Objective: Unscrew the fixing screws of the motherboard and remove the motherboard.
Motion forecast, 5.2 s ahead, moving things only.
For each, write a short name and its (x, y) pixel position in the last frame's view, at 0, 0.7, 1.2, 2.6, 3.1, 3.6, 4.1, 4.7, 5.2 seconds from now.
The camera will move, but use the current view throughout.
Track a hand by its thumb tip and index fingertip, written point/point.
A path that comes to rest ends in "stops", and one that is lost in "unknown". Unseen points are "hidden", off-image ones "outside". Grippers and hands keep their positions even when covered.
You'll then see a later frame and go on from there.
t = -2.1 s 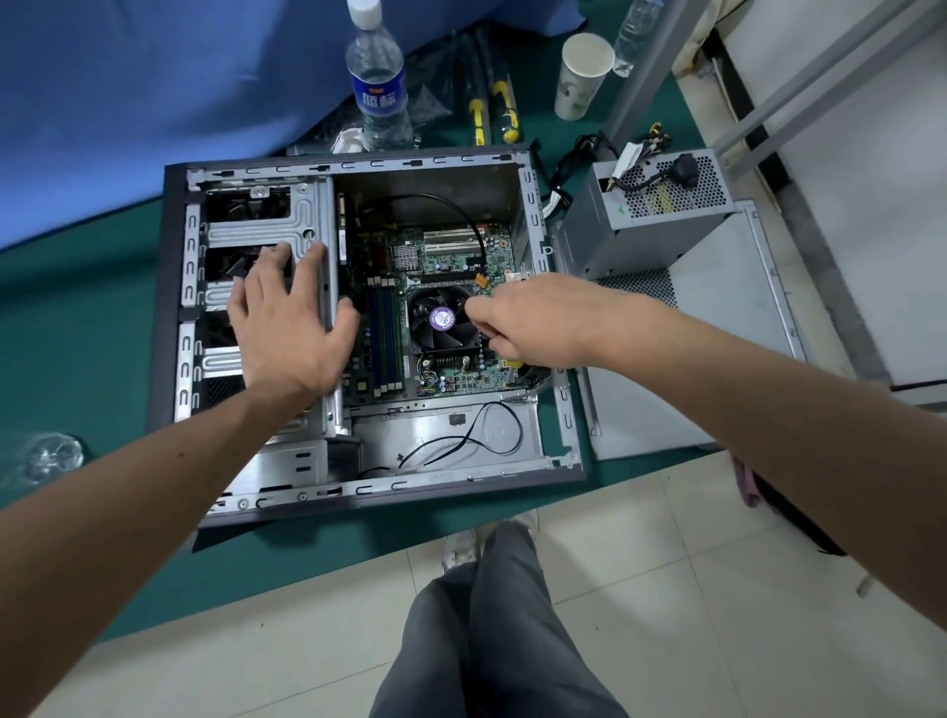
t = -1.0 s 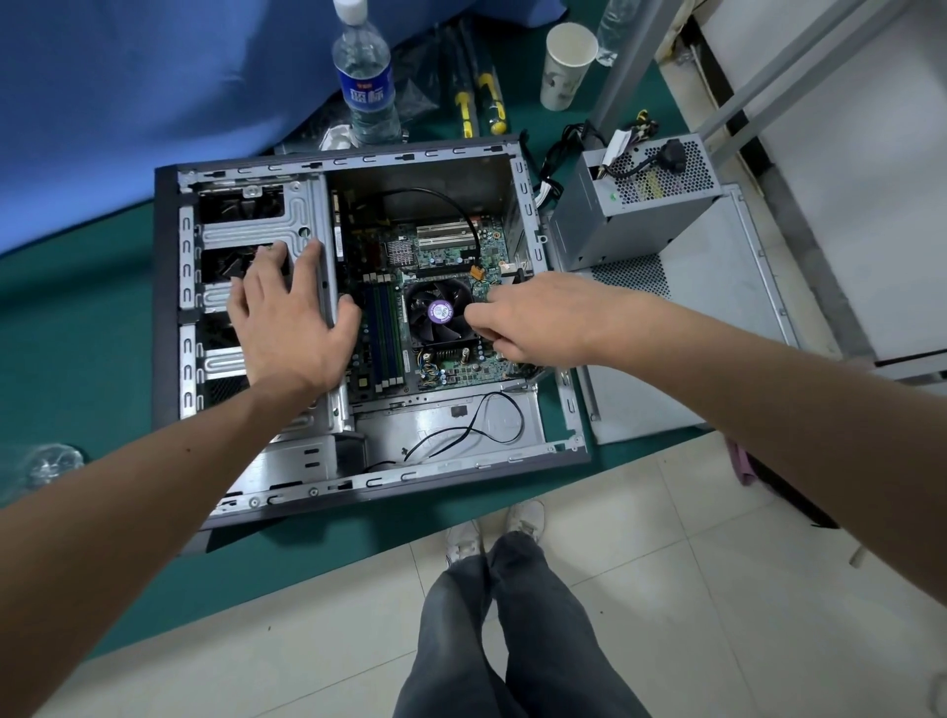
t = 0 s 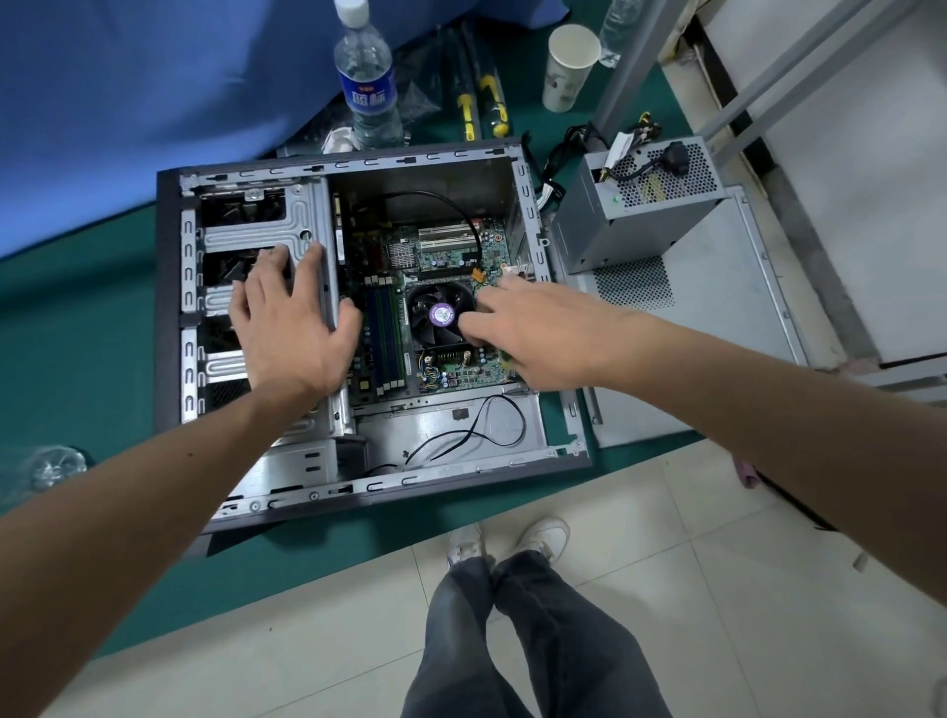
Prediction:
yellow and green screwdriver: (507, 352) hidden hidden hidden hidden (511, 329) (506, 329) (505, 332) hidden
right hand: (504, 350)/(472, 333) (487, 333)/(504, 308) (500, 341)/(500, 307) (478, 320)/(492, 293) (490, 307)/(482, 291) (484, 297)/(475, 287) (497, 308)/(470, 299) (500, 323)/(465, 310) (493, 336)/(457, 314)

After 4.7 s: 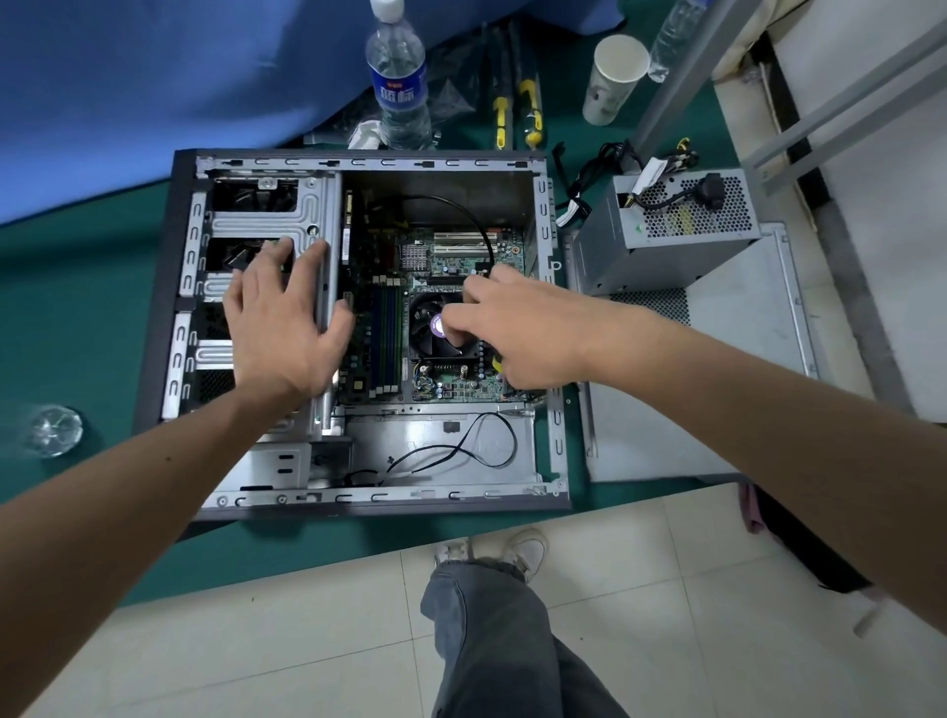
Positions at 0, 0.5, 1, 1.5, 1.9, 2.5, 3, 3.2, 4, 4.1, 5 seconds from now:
left hand: (342, 299)/(316, 242) (341, 300)/(316, 243) (341, 300)/(316, 243) (341, 299)/(315, 242) (340, 299)/(316, 243) (340, 298)/(316, 243) (408, 344)/(411, 321) (483, 409)/(483, 406) (495, 397)/(487, 397) stops
right hand: (494, 347)/(460, 328) (485, 359)/(452, 331) (485, 347)/(462, 326) (470, 337)/(473, 310) (486, 333)/(462, 319) (499, 325)/(475, 308) (499, 343)/(482, 313) (490, 329)/(482, 308) (499, 331)/(484, 312) (513, 333)/(484, 319) (521, 325)/(494, 309)

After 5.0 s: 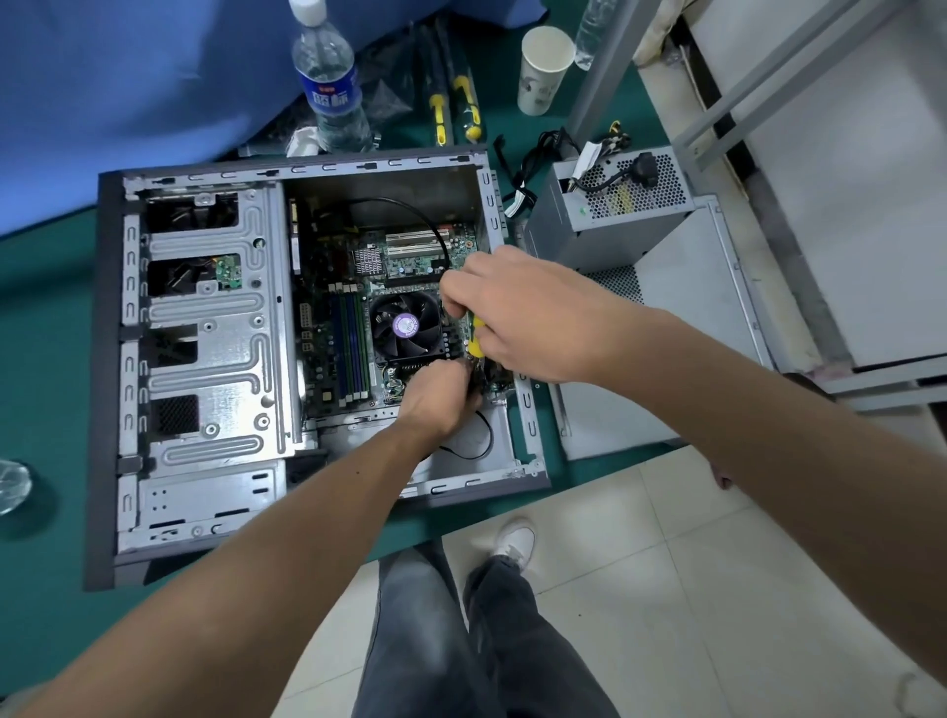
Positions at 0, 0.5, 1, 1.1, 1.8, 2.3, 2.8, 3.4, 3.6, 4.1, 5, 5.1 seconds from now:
yellow and green screwdriver: (476, 339) (513, 326) (478, 321) (479, 311) (598, 332) (552, 381) (590, 364) (425, 388) (418, 401) (412, 395) (356, 380) (347, 377)
left hand: (466, 394)/(457, 398) (441, 362)/(442, 371) (452, 363)/(458, 366) (449, 359)/(453, 358) (283, 327)/(239, 281) (295, 329)/(239, 282) (294, 330)/(243, 286) (299, 332)/(263, 273) stops
right hand: (480, 314)/(453, 302) (539, 353)/(536, 317) (440, 351)/(449, 348) (438, 342)/(451, 345) (559, 356)/(559, 368) (541, 398)/(544, 416) (571, 392)/(569, 390) (429, 378)/(428, 377) (415, 385)/(418, 391) (408, 380)/(415, 389) (336, 364)/(349, 369) (326, 344)/(349, 364)

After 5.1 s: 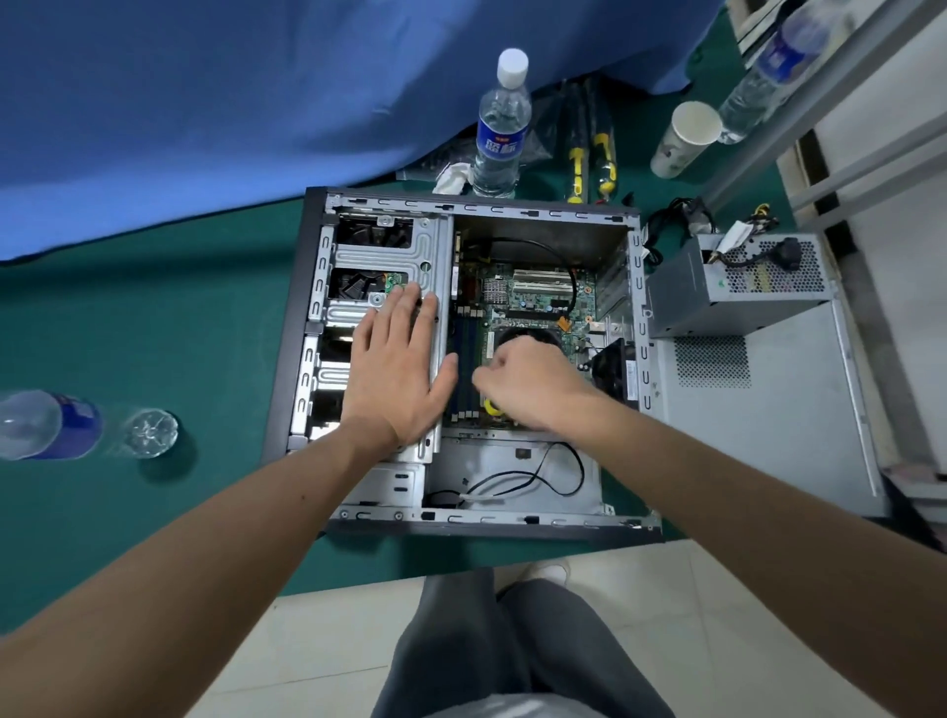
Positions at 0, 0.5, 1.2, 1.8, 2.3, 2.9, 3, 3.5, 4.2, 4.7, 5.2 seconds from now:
yellow and green screwdriver: (493, 403) (509, 383) (502, 385) (493, 401) (503, 393) (498, 395) (494, 391) (498, 397) (491, 403) (499, 409) (508, 416)
left hand: (450, 349)/(424, 296) (449, 348)/(424, 295) (448, 348)/(423, 295) (450, 349)/(423, 296) (450, 348)/(423, 296) (449, 349)/(424, 296) (448, 349)/(423, 295) (449, 350)/(424, 296) (455, 352)/(426, 294) (408, 402)/(382, 342) (405, 403)/(380, 344)
right hand: (480, 369)/(495, 391) (488, 372)/(524, 364) (488, 393)/(490, 373) (471, 376)/(505, 372) (499, 385)/(508, 364) (485, 367)/(494, 354) (500, 391)/(476, 365) (493, 394)/(490, 361) (497, 410)/(479, 373) (507, 401)/(515, 375) (517, 396)/(512, 371)

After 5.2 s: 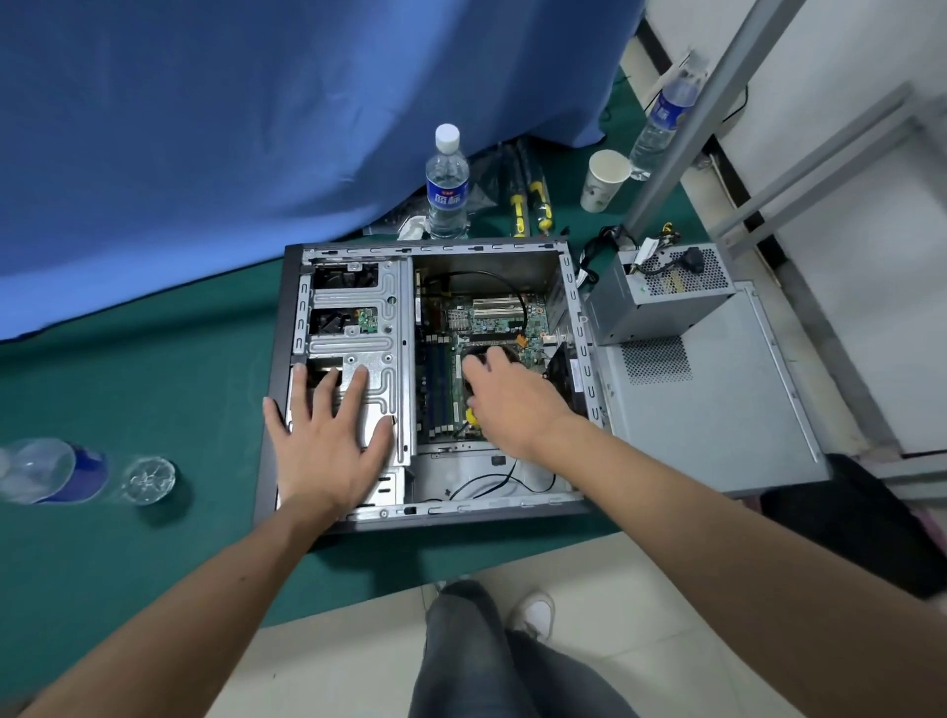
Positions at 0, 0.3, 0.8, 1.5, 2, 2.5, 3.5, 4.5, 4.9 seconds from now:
yellow and green screwdriver: (472, 415) (470, 414) (467, 412) (465, 410) (478, 411) (480, 413) (519, 416) (570, 420) (560, 415)
left hand: (382, 414)/(357, 367) (382, 413)/(356, 366) (381, 413)/(355, 366) (382, 412)/(356, 366) (382, 412)/(356, 366) (382, 412)/(355, 366) (385, 414)/(362, 369) (464, 395)/(472, 398) (483, 405)/(491, 421)
right hand: (478, 396)/(471, 375) (460, 402)/(462, 376) (482, 407)/(456, 383) (473, 403)/(458, 383) (472, 409)/(473, 387) (481, 392)/(479, 380) (539, 391)/(534, 396) (619, 415)/(602, 421) (524, 451)/(523, 435)

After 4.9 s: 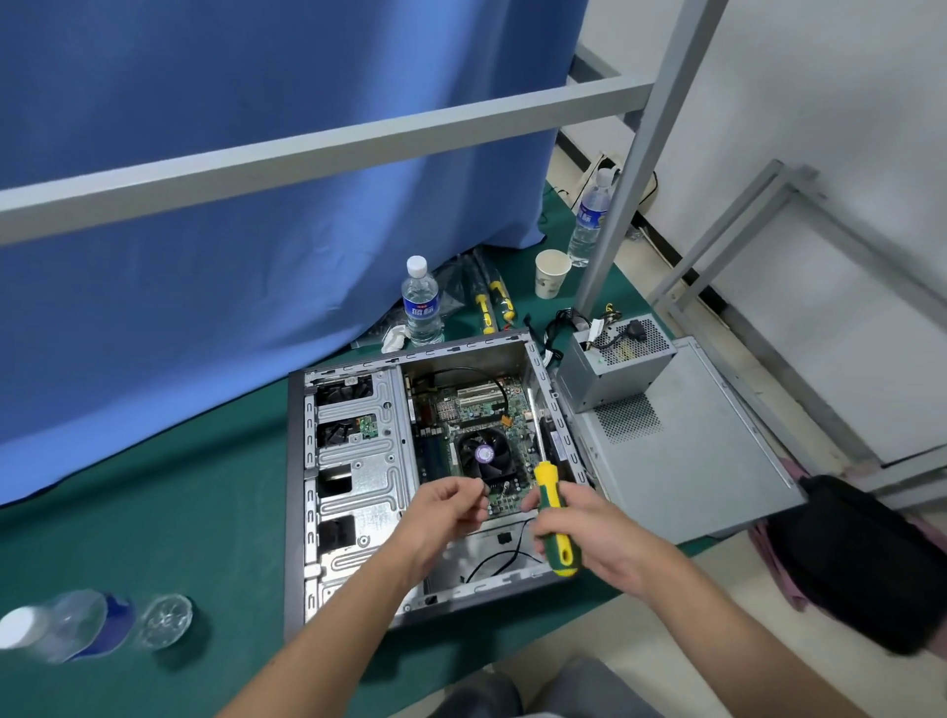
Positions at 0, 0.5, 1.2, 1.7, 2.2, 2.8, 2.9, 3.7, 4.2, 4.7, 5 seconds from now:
yellow and green screwdriver: (549, 486) (541, 474) (633, 476) (601, 503) (616, 445) (566, 427) (564, 425) (498, 414) (482, 404) (476, 404) (473, 404)
open desktop computer case: (434, 477) (434, 477) (434, 477) (434, 477) (434, 477) (440, 481) (443, 484) (436, 503) stops
small motherboard screw: (484, 484) (519, 498) hidden hidden hidden hidden hidden hidden hidden hidden hidden
left hand: (482, 488)/(491, 502) (514, 496)/(525, 512) (551, 514)/(531, 539) (545, 518)/(527, 551) (547, 522)/(531, 542) (323, 467)/(297, 438) (324, 468)/(299, 435) (391, 407)/(367, 383) stops
right hand: (524, 524)/(520, 509) (522, 497)/(529, 502) (625, 498)/(639, 513) (601, 521)/(599, 519) (591, 450)/(605, 474) (549, 444)/(573, 447) (550, 445)/(571, 438) (509, 426)/(504, 411) (477, 401)/(477, 399) (471, 399)/(469, 400) (469, 399)/(473, 403)

